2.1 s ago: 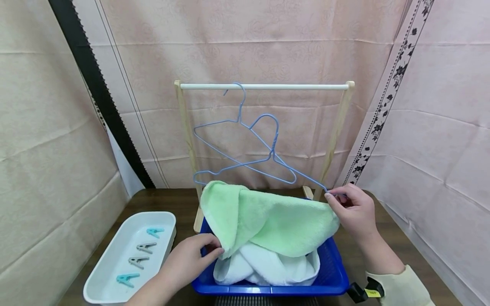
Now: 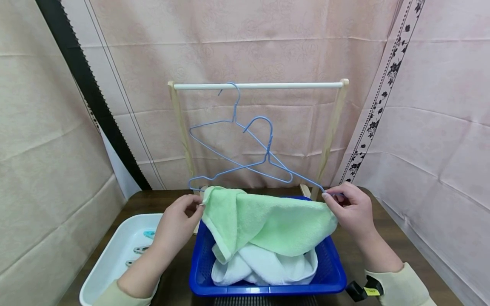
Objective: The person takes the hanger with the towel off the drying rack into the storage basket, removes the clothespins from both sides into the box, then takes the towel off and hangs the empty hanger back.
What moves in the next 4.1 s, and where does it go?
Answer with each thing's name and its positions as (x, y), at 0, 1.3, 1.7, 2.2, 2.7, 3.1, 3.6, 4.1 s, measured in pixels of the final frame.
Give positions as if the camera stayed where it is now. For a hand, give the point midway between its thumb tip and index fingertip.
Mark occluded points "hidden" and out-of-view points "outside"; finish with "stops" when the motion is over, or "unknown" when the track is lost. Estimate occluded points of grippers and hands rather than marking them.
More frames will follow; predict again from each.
light green towel: (265, 220) (270, 223) (272, 224) (274, 224) stops
left hand: (203, 205) (214, 228) (217, 235) (221, 244) (223, 251) (222, 257) (222, 258) (227, 258)

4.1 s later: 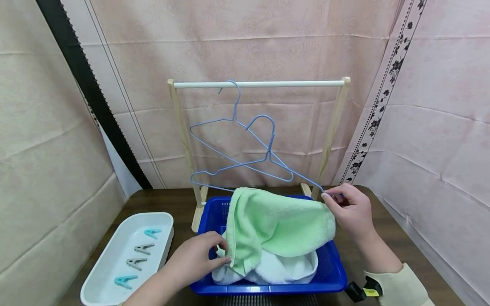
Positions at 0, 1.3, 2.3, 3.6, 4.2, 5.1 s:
light green towel: (276, 225) (274, 227) (272, 227) (272, 227) (273, 227) (269, 244)
left hand: (227, 257) (236, 203) (229, 208) (225, 225) (225, 229) (224, 230)

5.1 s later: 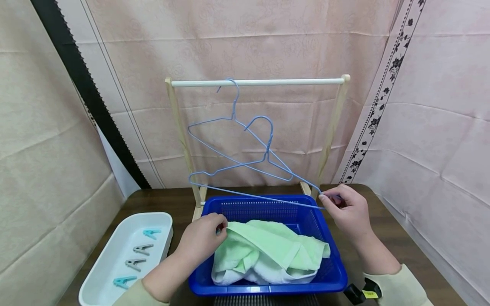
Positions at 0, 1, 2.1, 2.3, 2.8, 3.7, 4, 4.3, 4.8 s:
blue wire hanger: (266, 160) (265, 160) (306, 123) (319, 115) (343, 102) (314, 109) (308, 106) (302, 106) (297, 111)
left hand: (224, 230) (217, 218) (182, 189) (179, 187) (176, 181) (182, 158) (185, 154) (186, 151) (184, 148)
right hand: (320, 198) (323, 197) (367, 172) (377, 166) (396, 160) (365, 155) (356, 151) (352, 149) (343, 152)

